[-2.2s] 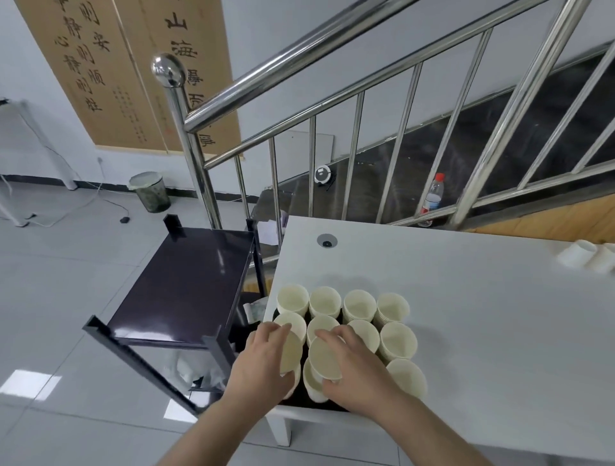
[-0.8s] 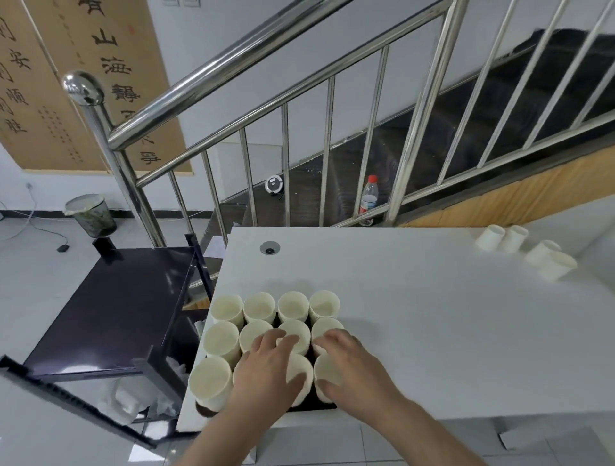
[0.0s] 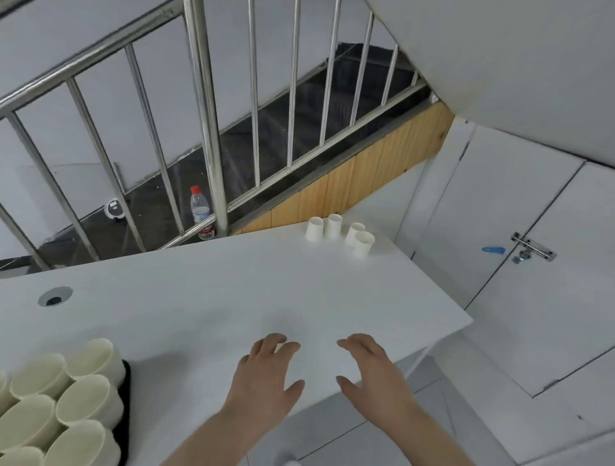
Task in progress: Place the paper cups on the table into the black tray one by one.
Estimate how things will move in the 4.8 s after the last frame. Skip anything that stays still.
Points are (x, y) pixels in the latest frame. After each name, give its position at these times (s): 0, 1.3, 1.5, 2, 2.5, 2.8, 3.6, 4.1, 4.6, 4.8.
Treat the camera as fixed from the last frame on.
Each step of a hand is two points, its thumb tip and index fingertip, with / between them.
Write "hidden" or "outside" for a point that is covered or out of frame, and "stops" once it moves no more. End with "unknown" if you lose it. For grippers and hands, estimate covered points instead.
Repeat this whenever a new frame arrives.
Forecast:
white paper cup: (363, 244) (365, 233) (361, 233) (329, 244) (313, 248) (313, 246) (316, 236) (318, 228) stops
white paper cup: (355, 234) (355, 234) (355, 234) (355, 234) (355, 234) (354, 237) (338, 248) (326, 254) (335, 259) (338, 265)
left hand: (306, 369)/(304, 330) (337, 248)/(331, 235) (337, 250)/(330, 237) (336, 261)/(323, 235) (314, 264)/(307, 243) (316, 264)/(309, 244) (340, 252)/(323, 234) (339, 255)/(329, 233) (337, 255)/(321, 234) (322, 263)/(308, 243)
right hand: (337, 369)/(336, 332) (362, 253)/(365, 239) (366, 250)/(365, 243) (341, 255)/(328, 252) (347, 239)/(341, 231) (352, 236)/(352, 222) (341, 238)/(334, 229) (346, 231)/(345, 227) (346, 248)/(340, 248) (352, 254)/(345, 256)

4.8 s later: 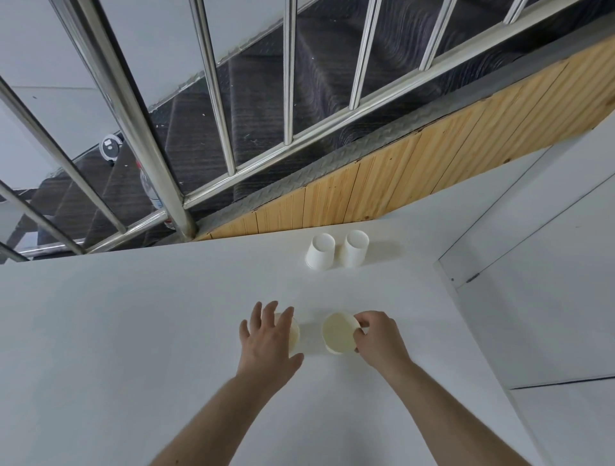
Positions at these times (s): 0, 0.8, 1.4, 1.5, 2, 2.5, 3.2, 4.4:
white paper cup: (286, 334) (272, 352) outside outside hidden hidden outside outside
white paper cup: (340, 332) (325, 343) outside outside outside hidden outside outside
left hand: (304, 347)/(290, 300) (288, 357)/(285, 312) outside/(196, 448) outside outside outside outside outside
right hand: (364, 332)/(352, 330) (327, 355)/(319, 310) outside/(262, 431) outside outside outside outside outside

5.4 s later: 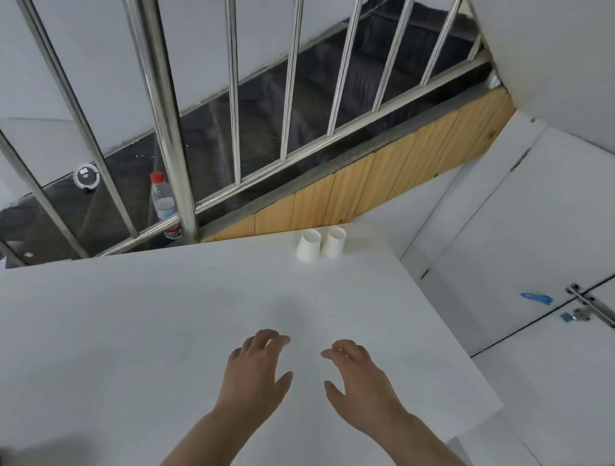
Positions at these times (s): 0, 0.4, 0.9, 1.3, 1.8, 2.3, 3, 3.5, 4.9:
white paper cup: (308, 245) (308, 245) (305, 246) (303, 258) (294, 262) (283, 275) (284, 267) hidden (280, 276)
white paper cup: (333, 242) (333, 242) (333, 242) (333, 242) (333, 242) (331, 244) (309, 250) (303, 264) (318, 281)
left hand: (293, 364)/(291, 328) (290, 287)/(288, 264) (289, 266)/(286, 246) (289, 270)/(284, 250) (303, 264)/(285, 236) (286, 284)/(285, 255) (305, 267)/(284, 230) (310, 269)/(299, 237) (289, 282)/(284, 253)
right hand: (325, 372)/(319, 342) (312, 290)/(311, 272) (302, 249)/(300, 227) (301, 250)/(298, 240) (302, 252)/(291, 255) (328, 244)/(330, 226) (319, 233)/(310, 231) (312, 239)/(310, 239) (312, 283)/(305, 255)

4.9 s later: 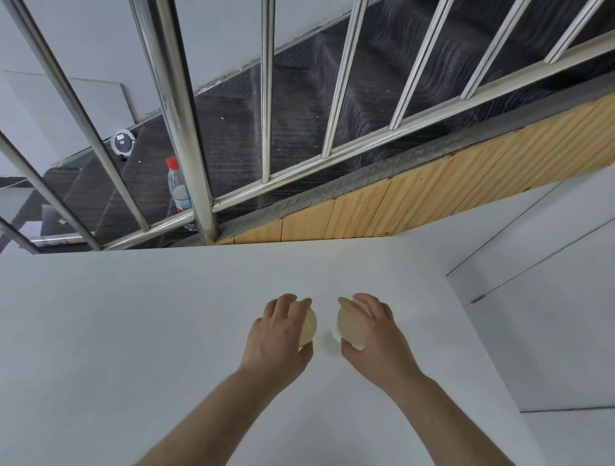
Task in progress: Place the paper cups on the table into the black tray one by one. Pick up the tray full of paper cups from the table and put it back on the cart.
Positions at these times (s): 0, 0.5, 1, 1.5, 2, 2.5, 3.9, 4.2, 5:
white paper cup: (302, 326) outside outside hidden outside outside outside stops
white paper cup: (351, 326) (339, 457) outside outside outside outside outside outside outside
left hand: (313, 333)/(310, 290) outside/(274, 401) outside unknown
right hand: (343, 335)/(339, 293) outside/(316, 406) outside outside outside outside outside outside outside

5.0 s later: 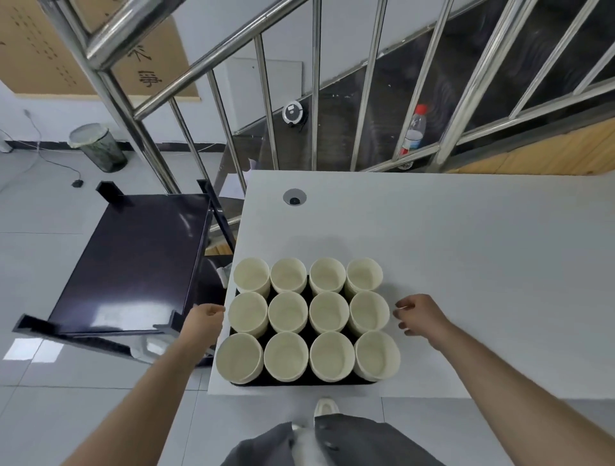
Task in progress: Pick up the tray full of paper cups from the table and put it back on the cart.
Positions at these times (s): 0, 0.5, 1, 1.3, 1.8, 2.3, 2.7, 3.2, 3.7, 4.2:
black tray of paper cups: (307, 331) (307, 331) (307, 331) (307, 331) (320, 310) (305, 307) (262, 330) (120, 395) (17, 378) outside
white paper cup: (332, 356) (332, 356) (332, 356) (332, 356) (351, 338) (340, 338) (299, 363) (157, 432) (45, 419) (17, 348)
white paper cup: (377, 356) (377, 356) (377, 356) (377, 356) (404, 332) (395, 327) (357, 350) (224, 424) (113, 410) (74, 346)
left hand: (220, 316)/(229, 315) (236, 334)/(225, 340) (237, 335)/(236, 337) (240, 333)/(242, 337) (239, 320)/(239, 331) (215, 323)/(215, 337) (167, 350)/(169, 358) (25, 400)/(32, 398) outside outside
right hand: (396, 314)/(398, 307) (370, 334)/(375, 330) (370, 339)/(378, 334) (378, 329)/(386, 328) (392, 308)/(403, 312) (379, 303)/(390, 302) (345, 323)/(361, 320) (228, 389)/(230, 397) (128, 373)/(140, 377) (101, 320)/(113, 320)

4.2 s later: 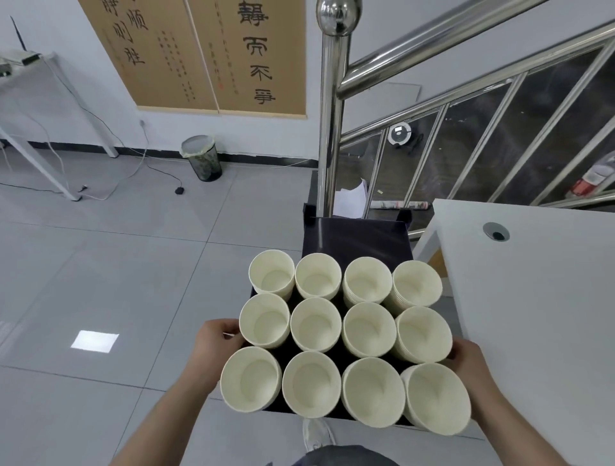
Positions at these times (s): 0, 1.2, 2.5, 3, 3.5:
black tray of paper cups: (339, 346) (314, 290) (353, 273) stops
white paper cup: (373, 392) (308, 328) (329, 287) stops
white paper cup: (436, 398) (345, 362) (328, 322) (324, 316) (323, 315)
left hand: (252, 336)/(253, 348) (262, 246)/(263, 248) (351, 223)/(348, 222) (348, 226)/(345, 224) (350, 227)/(351, 228)
right hand: (418, 364)/(438, 368) (366, 354)/(373, 360) (349, 334)/(348, 344) (344, 332)/(345, 336) (344, 328)/(344, 337)

